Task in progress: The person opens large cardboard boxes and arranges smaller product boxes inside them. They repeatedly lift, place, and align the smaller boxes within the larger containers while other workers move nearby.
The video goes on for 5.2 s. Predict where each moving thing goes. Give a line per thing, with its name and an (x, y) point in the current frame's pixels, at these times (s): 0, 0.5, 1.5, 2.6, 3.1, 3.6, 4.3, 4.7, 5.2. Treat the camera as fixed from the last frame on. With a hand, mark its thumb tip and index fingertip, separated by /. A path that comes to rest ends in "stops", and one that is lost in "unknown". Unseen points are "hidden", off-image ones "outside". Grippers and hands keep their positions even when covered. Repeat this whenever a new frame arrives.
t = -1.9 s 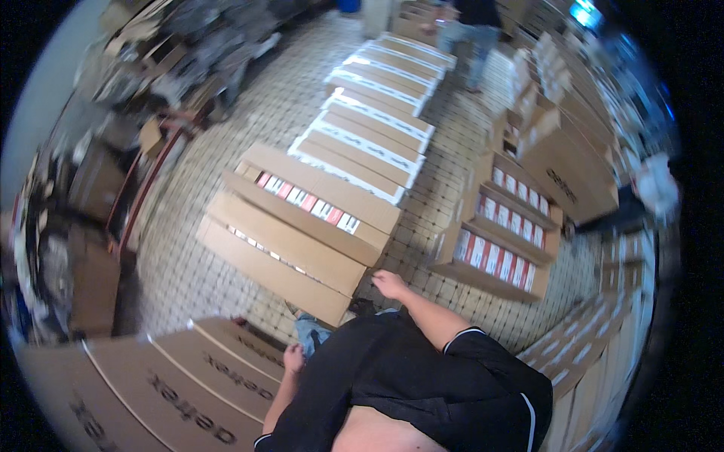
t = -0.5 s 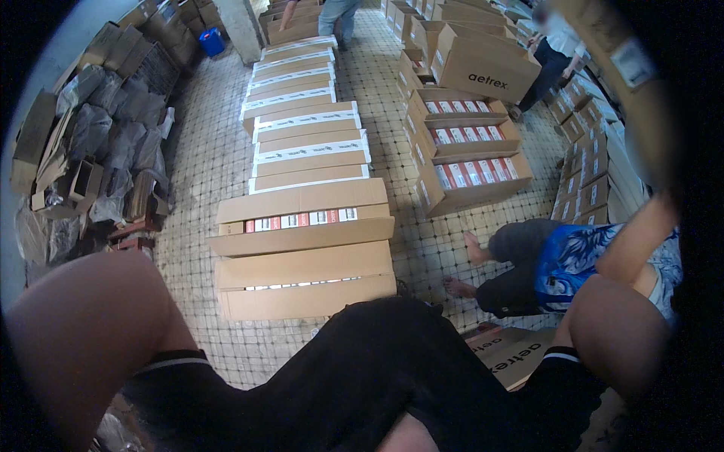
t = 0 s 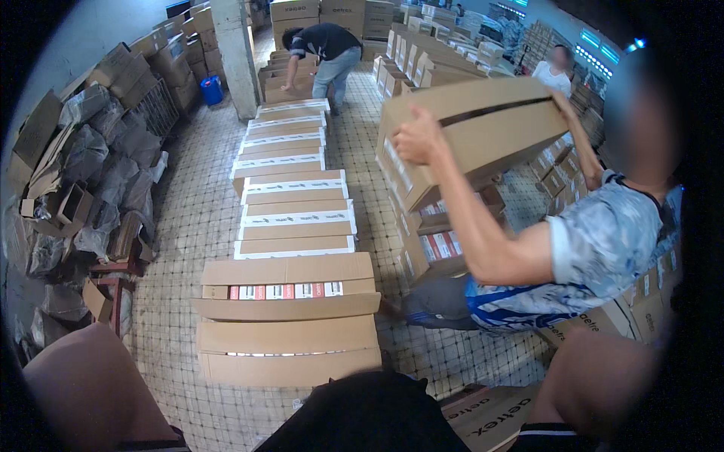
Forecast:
long cardboard carton of shoe boxes: (288, 351) (288, 351) (288, 351) (291, 358) (297, 354) (293, 354) (321, 354) (331, 346) (335, 345)
right hand: (442, 149)/(427, 146) (542, 215)/(529, 203) (324, 396)/(327, 398) (194, 392)/(208, 400) (210, 363)/(225, 360) (202, 376)/(217, 375) (277, 412)/(293, 411) (256, 357)/(281, 376) (254, 363)/(273, 376)

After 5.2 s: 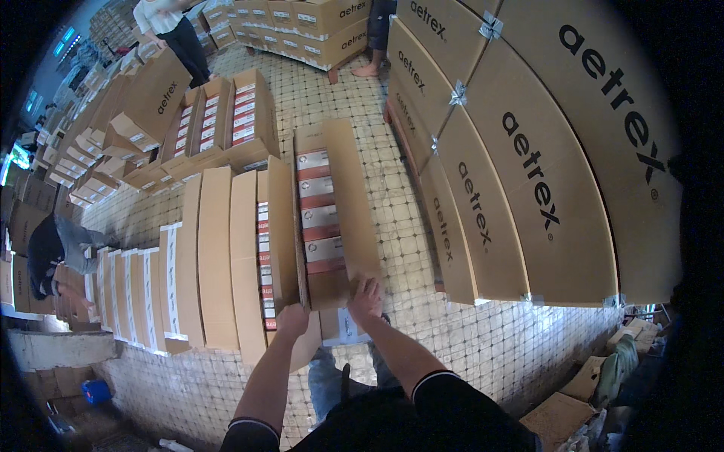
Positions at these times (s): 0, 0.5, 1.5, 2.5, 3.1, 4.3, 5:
long cardboard carton of shoe boxes: (325, 217) (344, 263) (324, 250) (329, 268) (336, 261) (333, 285) (335, 283)
left hand: (310, 309)/(302, 316) (326, 365)/(319, 365) (250, 252)/(244, 258) (313, 379)/(308, 382) outside (312, 450)/(315, 450) (308, 435)/(310, 435)
right hand: (352, 300)/(364, 275) (394, 350)/(402, 351) (376, 221)/(390, 237) (352, 351)/(356, 347) (344, 342)/(351, 324) (373, 359)/(378, 338) (377, 362)/(379, 345)

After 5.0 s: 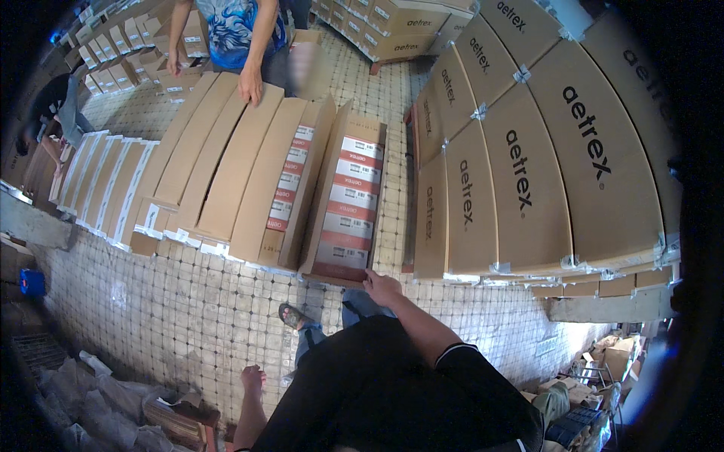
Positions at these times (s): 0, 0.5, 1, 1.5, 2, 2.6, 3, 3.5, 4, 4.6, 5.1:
long cardboard carton of shoe boxes: (351, 201) (345, 196) (338, 206) (347, 184) (351, 184) (350, 191) stops
left hand: (257, 366)/(258, 367) (297, 355)/(300, 356) (353, 373)/(355, 371) (373, 282)/(353, 279) (376, 290)/(366, 285) (253, 394)/(252, 395) (285, 365)/(283, 361) (265, 371)/(261, 368) (289, 352)/(283, 350) (284, 363)/(277, 360) (283, 350)/(275, 348)
right hand: (364, 283)/(368, 270) (340, 204)/(337, 209) (370, 138)/(357, 143) (377, 119)/(370, 124) (404, 181)/(405, 186) (364, 276)/(380, 266) (362, 279)/(368, 273) (357, 285)/(367, 276) stops

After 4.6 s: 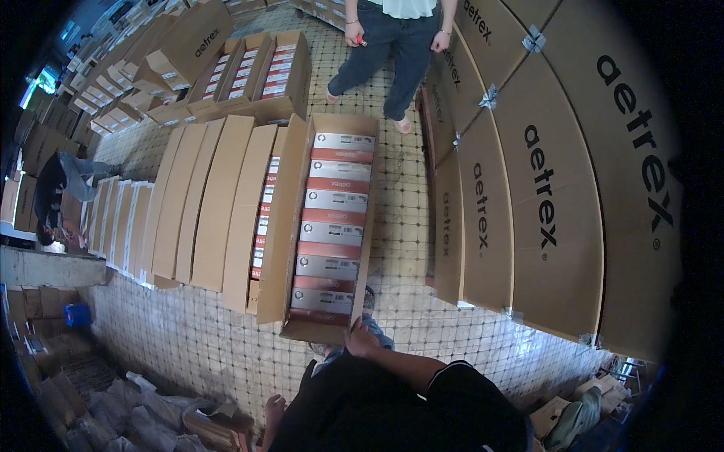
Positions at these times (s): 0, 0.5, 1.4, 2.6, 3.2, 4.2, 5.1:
long cardboard carton of shoe boxes: (331, 224) (331, 227) (330, 230) (317, 238) stops
left hand: (283, 399)/(278, 394) (279, 389)/(275, 385) (281, 401)/(279, 397) (218, 361)/(219, 358) (224, 351)/(224, 343) (220, 307)/(218, 296) (176, 216)/(177, 216)
right hand: (344, 330)/(362, 318) (345, 331)/(362, 319) (349, 332)/(358, 318) (323, 359)/(336, 353) (261, 341)/(269, 332) (263, 321)/(281, 322) (252, 236)/(280, 244)

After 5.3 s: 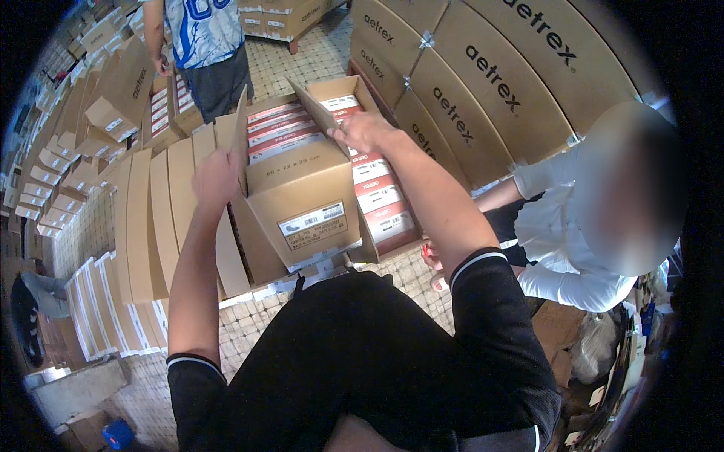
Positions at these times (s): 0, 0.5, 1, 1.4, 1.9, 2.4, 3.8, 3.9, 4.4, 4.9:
long cardboard carton of shoe boxes: (296, 164) (296, 157) (293, 156) (297, 179) (303, 204) (298, 205) (295, 213) (297, 212) (299, 212) (300, 207)
left hand: (234, 151)/(226, 161) (232, 126)/(225, 133) (233, 125)/(223, 137) (260, 194)/(250, 193) (313, 305)/(308, 284) (309, 318)/(302, 297) (281, 283)/(277, 282) (286, 284)/(281, 281) (302, 297)/(298, 289) (305, 306)/(301, 299)
right hand: (333, 135)/(351, 139) (324, 106)/(355, 119) (324, 107)/(354, 122) (347, 179)/(368, 184) (326, 307)/(325, 300) (328, 280)/(322, 260) (326, 391)/(325, 391) (337, 388)/(337, 389) (368, 333)/(369, 331) (319, 282)/(321, 268)

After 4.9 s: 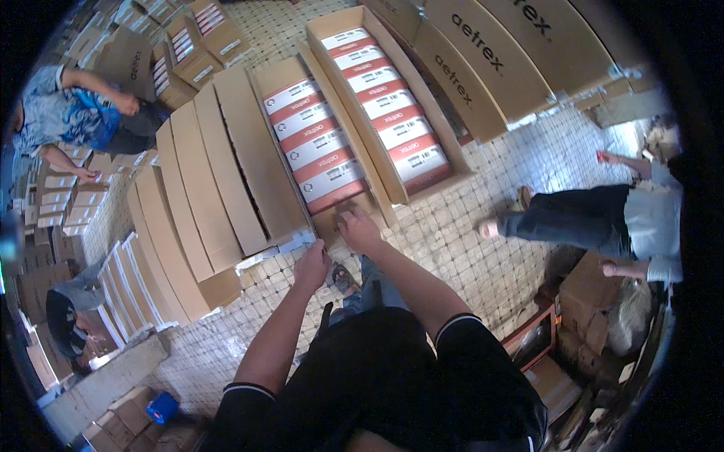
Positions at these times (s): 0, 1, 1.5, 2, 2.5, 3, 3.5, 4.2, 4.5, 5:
left hand: (327, 256)/(322, 249) (330, 262)/(327, 253) (330, 262)/(327, 254) (328, 263)/(327, 256) (309, 211)/(292, 194) (283, 151)/(277, 161) (285, 161)/(275, 167) (290, 168)/(281, 163) (290, 165)/(281, 161) (284, 161)/(277, 163)
right hand: (342, 229)/(343, 213) (380, 180)/(385, 155) (380, 180)/(383, 167) (378, 181)/(384, 161) (355, 133)/(375, 110) (355, 138)/(375, 114) (357, 137)/(378, 114) (307, 72)/(307, 86) (313, 67)/(313, 77) (267, 64)/(271, 74)

